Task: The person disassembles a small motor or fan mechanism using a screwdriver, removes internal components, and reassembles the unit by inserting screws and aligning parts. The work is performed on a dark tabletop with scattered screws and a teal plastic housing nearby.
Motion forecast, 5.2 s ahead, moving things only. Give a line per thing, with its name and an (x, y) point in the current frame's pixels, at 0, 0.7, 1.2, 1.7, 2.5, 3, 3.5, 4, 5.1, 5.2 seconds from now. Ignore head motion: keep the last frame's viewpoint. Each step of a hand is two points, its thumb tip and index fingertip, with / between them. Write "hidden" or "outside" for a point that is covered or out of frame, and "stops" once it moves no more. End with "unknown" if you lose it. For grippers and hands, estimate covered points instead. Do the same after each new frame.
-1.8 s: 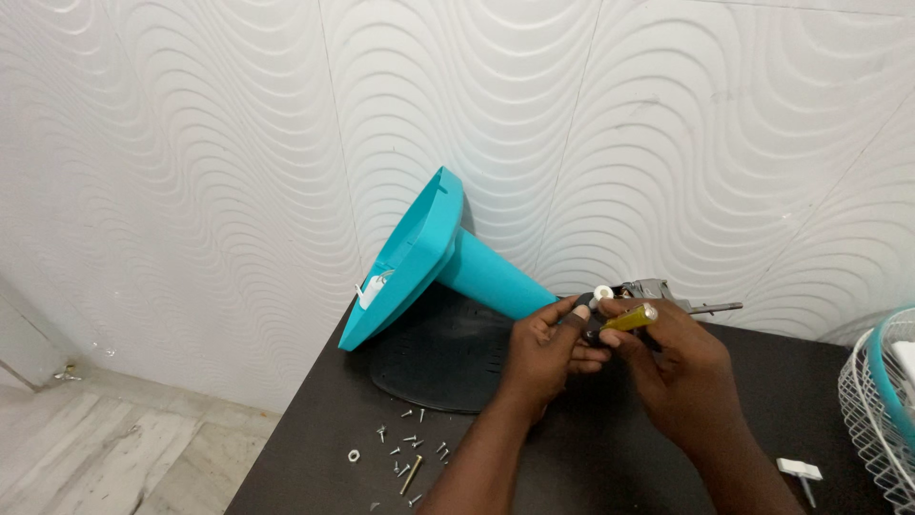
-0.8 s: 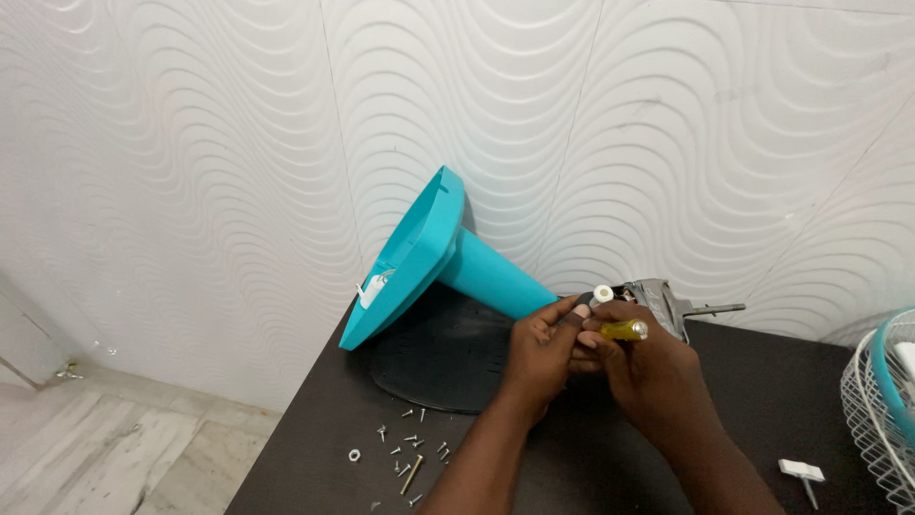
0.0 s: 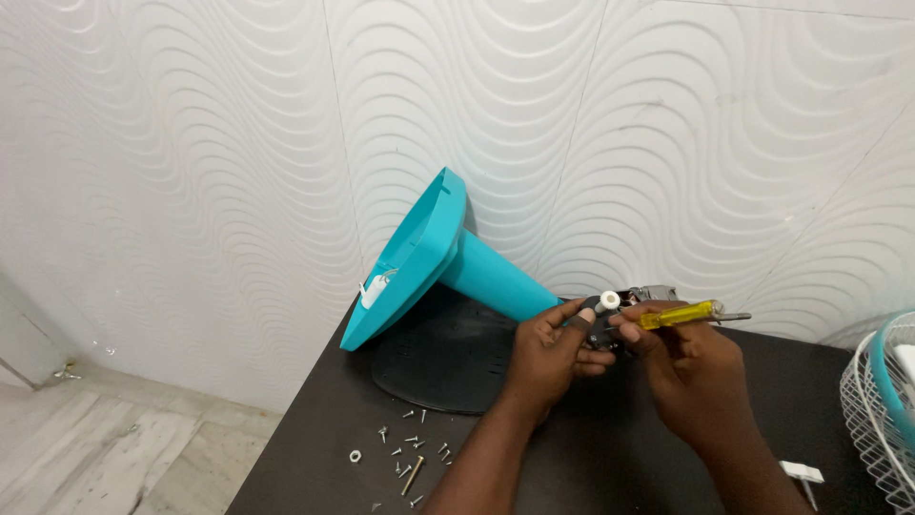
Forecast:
yellow-handled screwdriver: (669, 316) (643, 334) (660, 316) (646, 327) (671, 336) (652, 325) (642, 333) (691, 330) (654, 313) (652, 314)
right hand: (629, 328)/(632, 310) (624, 344)/(619, 322) (615, 330)/(628, 321) (618, 342)/(623, 321) (620, 339)/(631, 329) (624, 342)/(623, 327) (616, 344)/(614, 329) (641, 321)/(649, 302) (630, 333)/(636, 307) (630, 332)/(638, 307)

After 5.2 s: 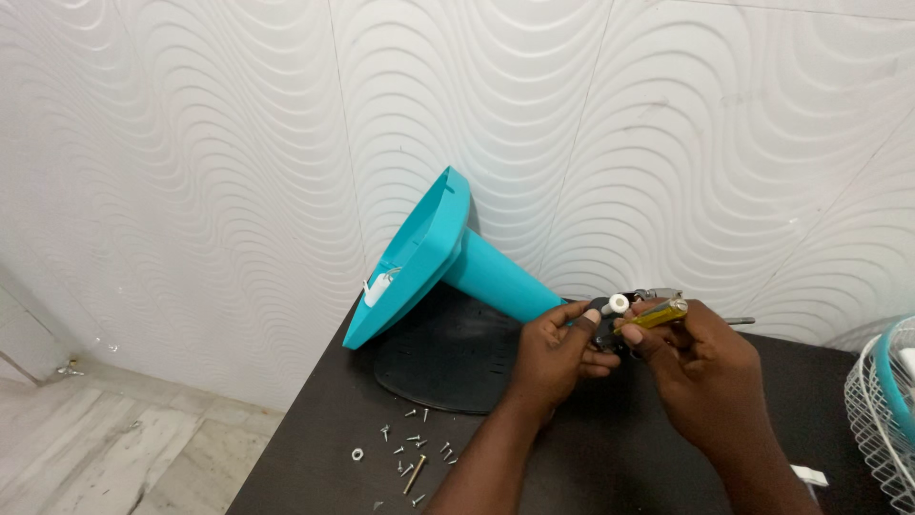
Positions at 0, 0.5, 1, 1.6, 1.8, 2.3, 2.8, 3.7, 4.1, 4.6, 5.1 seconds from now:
yellow-handled screwdriver: (655, 316) (628, 329) (637, 329) (638, 343) (658, 330) (657, 289) (640, 305) (639, 328) stops
fan motor with black gearbox and white knob: (639, 305) (662, 305) (635, 310) (628, 317) (632, 331) (621, 326) (610, 323) (640, 305) (630, 311) stops
left hand: (594, 312)/(601, 309) (596, 315)/(603, 311) (595, 318)/(599, 312) (603, 321)/(614, 313) (604, 324)/(610, 313) (597, 311)/(604, 297) (590, 314)/(595, 299) (592, 319)/(592, 302) (594, 318)/(599, 309) (590, 354)/(591, 307) (613, 354)/(610, 301)
right hand: (633, 334)/(640, 308) (618, 342)/(632, 280) (613, 341)/(631, 306) (621, 355)/(639, 321) (630, 341)/(654, 313) (636, 289)/(626, 288) (615, 320)/(617, 302) (625, 343)/(617, 322) (631, 339)/(629, 319) (628, 344)/(625, 327) (634, 346)/(624, 325)

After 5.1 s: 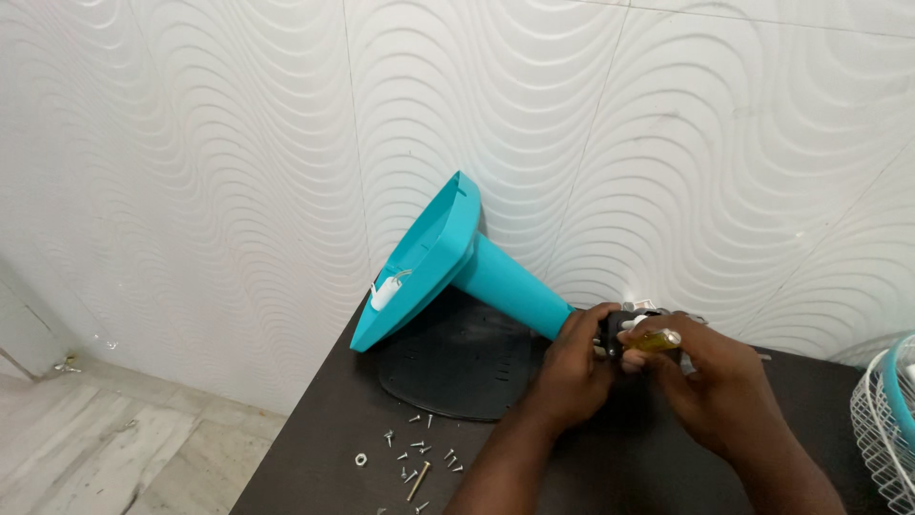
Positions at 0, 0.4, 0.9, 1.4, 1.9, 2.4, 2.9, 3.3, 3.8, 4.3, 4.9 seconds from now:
yellow-handled screwdriver: (653, 339) (673, 334) (672, 340) (673, 339) (666, 347) (649, 340) (670, 326) (641, 418) (625, 461) stops
fan motor with black gearbox and white knob: (636, 319) (632, 324) (641, 318) (641, 317) (644, 315) (636, 315) (636, 316) (649, 333) (655, 346) stops
left hand: (619, 361)/(618, 308) (618, 360)/(620, 309) (613, 352)/(615, 304) (617, 354)/(616, 305) (612, 357)/(612, 308) (607, 352)/(608, 305) (615, 352)/(604, 300) (625, 350)/(603, 293) (626, 362)/(618, 310) (612, 362)/(628, 318) (614, 374)/(621, 325)
right hand: (642, 353)/(632, 332) (651, 349)/(646, 327) (646, 355)/(641, 335) (646, 357)/(639, 337) (639, 363)/(635, 339) (615, 348)/(633, 336) (629, 346)/(648, 333) (631, 458)/(662, 448) (606, 442)/(624, 430) (631, 404)/(649, 407) (656, 369)/(667, 401)

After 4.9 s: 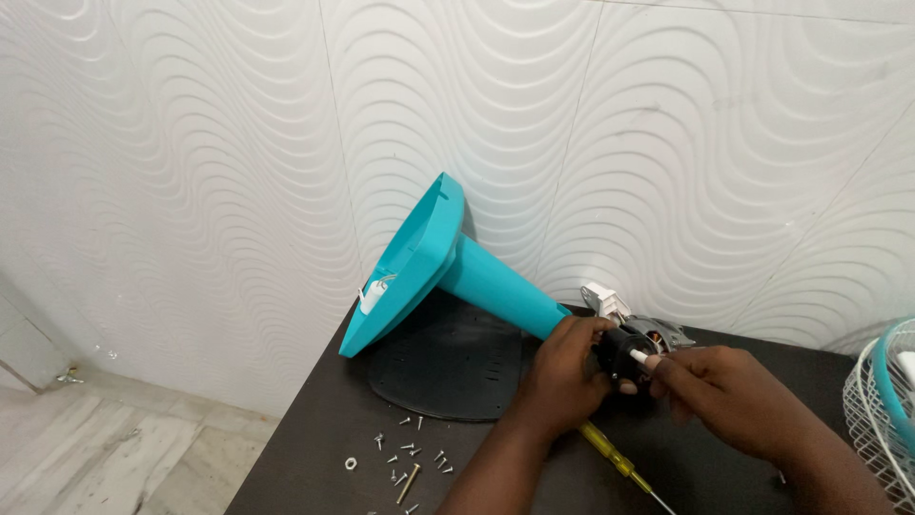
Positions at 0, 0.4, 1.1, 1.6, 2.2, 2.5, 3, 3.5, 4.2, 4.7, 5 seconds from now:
small silver screw: (379, 445) (379, 445) (379, 445) (379, 445) (379, 445) (379, 445) hidden hidden hidden (394, 414) (397, 416)
left hand: (607, 371)/(612, 322) (610, 372)/(609, 329) (614, 365)/(617, 317) (632, 373)/(610, 315) (627, 370)/(614, 313) (617, 363)/(614, 312) (611, 369)/(614, 315) (632, 379)/(624, 322) stops
right hand: (648, 364)/(661, 396) (649, 383)/(672, 405) (646, 371)/(660, 383) (467, 419)/(470, 400) (435, 424)/(419, 414) (419, 430)/(406, 425) (394, 433)/(390, 431) (392, 437)/(388, 421) (401, 434)/(397, 426) (416, 414)/(408, 410) (417, 415)/(410, 412)

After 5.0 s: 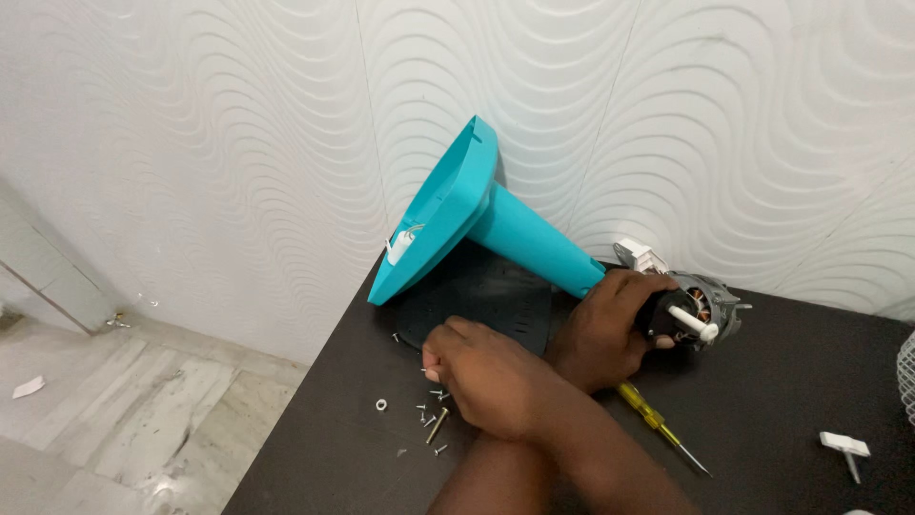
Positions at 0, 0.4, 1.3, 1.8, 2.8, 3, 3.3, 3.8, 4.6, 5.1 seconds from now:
yellow-handled screwdriver: (655, 421) (655, 421) (655, 421) (655, 421) (655, 421) (655, 421) (655, 421) (655, 421) (709, 363) (777, 333)
fan motor with black gearbox and white knob: (693, 312) (688, 307) (691, 314) (703, 316) (670, 310) (670, 309) (666, 308) (669, 308) (690, 313) (691, 317)
small silver screw: (425, 370) (511, 317) hidden hidden hidden hidden hidden hidden hidden (695, 311)
left hand: (673, 342)/(674, 282) (663, 335)/(661, 277) (673, 346)/(680, 280) (676, 345)/(684, 279) (664, 347)/(672, 283) (662, 347)/(673, 282) (662, 345)/(671, 282) (659, 346)/(668, 283) (661, 338)/(665, 286) (707, 367)/(670, 284)
right hand: (444, 371)/(438, 368) (520, 325)/(524, 319) (715, 295)/(732, 292) (728, 304)/(745, 303) (691, 317)/(694, 301) (691, 316)/(691, 302) (682, 307)/(694, 297) (699, 303)/(700, 289) (731, 406)/(747, 394) (749, 330)/(757, 315)

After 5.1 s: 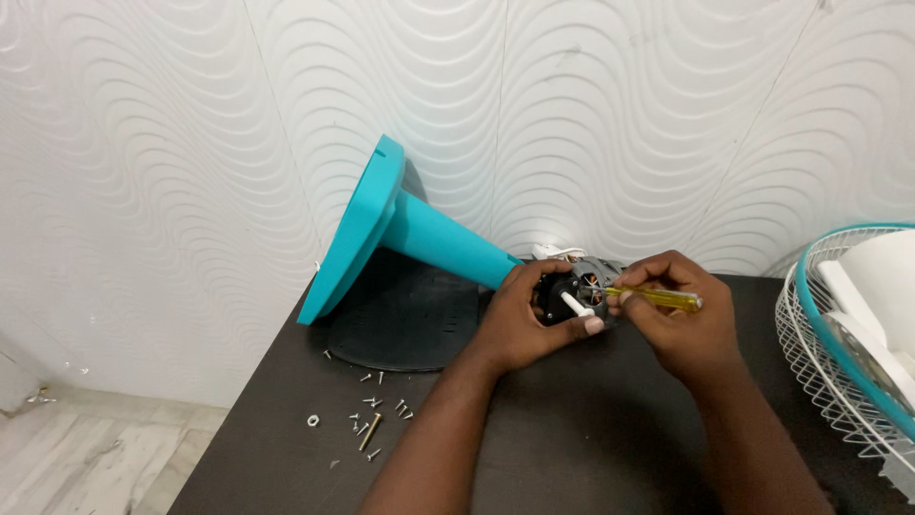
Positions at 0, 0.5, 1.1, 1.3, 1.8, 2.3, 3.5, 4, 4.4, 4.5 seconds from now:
yellow-handled screwdriver: (655, 296) (638, 302) (635, 303) (637, 297) (631, 304) (600, 303) (590, 296) stops
left hand: (596, 330)/(566, 265) (594, 328)/(564, 265) (595, 330)/(566, 266) (593, 328)/(565, 266) (592, 325)/(563, 265) (574, 299)/(567, 268) (563, 298)/(565, 269) (560, 298)/(566, 270) stops
right hand: (625, 294)/(628, 280) (608, 299)/(613, 285) (607, 306)/(610, 288) (606, 306)/(609, 287) (600, 310)/(592, 296) (605, 313)/(615, 299) (604, 296)/(619, 309) (610, 303)/(623, 303) (600, 309)/(615, 302) (607, 299)/(619, 296)

